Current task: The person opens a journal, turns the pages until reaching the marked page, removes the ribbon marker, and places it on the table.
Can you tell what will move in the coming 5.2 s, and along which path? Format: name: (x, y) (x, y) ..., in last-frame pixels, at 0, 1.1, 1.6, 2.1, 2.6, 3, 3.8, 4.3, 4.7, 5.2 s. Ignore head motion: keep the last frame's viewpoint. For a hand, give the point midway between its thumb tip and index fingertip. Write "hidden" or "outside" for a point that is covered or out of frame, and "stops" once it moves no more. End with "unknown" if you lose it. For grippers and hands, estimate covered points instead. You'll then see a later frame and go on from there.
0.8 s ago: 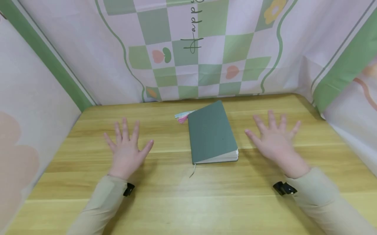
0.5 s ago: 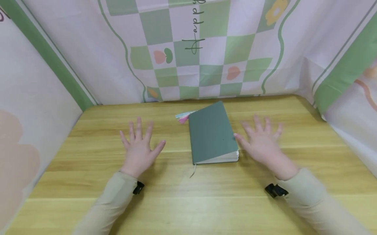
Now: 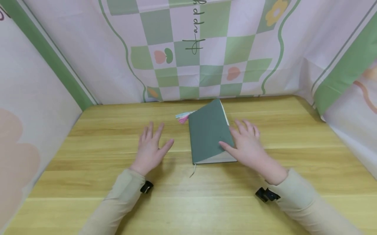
dark green hardcover journal: (211, 133) (194, 135) stops
left hand: (175, 131) (166, 128) (163, 136) (164, 138) stops
right hand: (231, 134) (187, 156) (188, 165) (192, 157) (218, 135) (226, 119) (227, 114) (227, 113) (225, 116) (227, 118)

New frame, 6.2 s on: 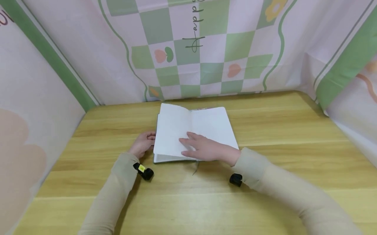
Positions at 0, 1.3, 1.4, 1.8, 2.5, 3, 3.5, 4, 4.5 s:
right hand: (189, 146) (198, 151) (203, 151) (215, 150) (223, 131) (224, 122) (214, 120) (193, 141) (189, 151)

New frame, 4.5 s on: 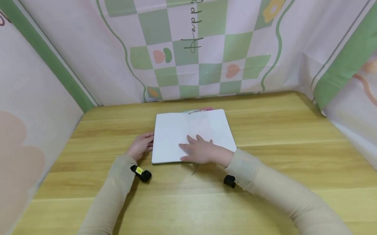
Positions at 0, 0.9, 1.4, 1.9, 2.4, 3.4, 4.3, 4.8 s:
right hand: (188, 151) (217, 136) (220, 121) (220, 121) (219, 124) (217, 117) (188, 156) (187, 161)

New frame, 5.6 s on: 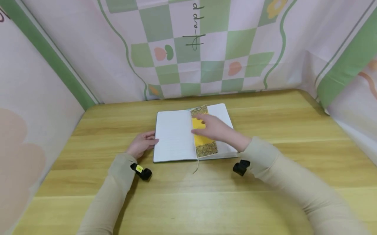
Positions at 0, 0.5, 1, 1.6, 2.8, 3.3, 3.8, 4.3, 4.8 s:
yellow bookmark with patterned ends and blue tassel: (203, 133) (203, 133) (203, 132) (204, 131) (234, 107) (249, 113) (249, 125) stops
right hand: (200, 124) (222, 118) (222, 123) (217, 127) (248, 103) (263, 109) (262, 121) (262, 122) (265, 121)

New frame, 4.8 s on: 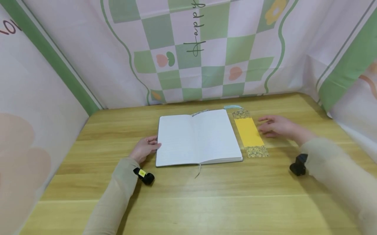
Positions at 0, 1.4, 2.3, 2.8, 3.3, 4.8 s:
right hand: (266, 124) (215, 150) (218, 157) (227, 155) (225, 135) (194, 153)

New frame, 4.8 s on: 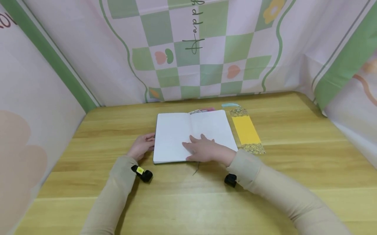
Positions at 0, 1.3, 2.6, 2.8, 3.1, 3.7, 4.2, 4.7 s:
right hand: (192, 151) (195, 153) (218, 150) (217, 150) (216, 150) (218, 152) (220, 154) (228, 150)

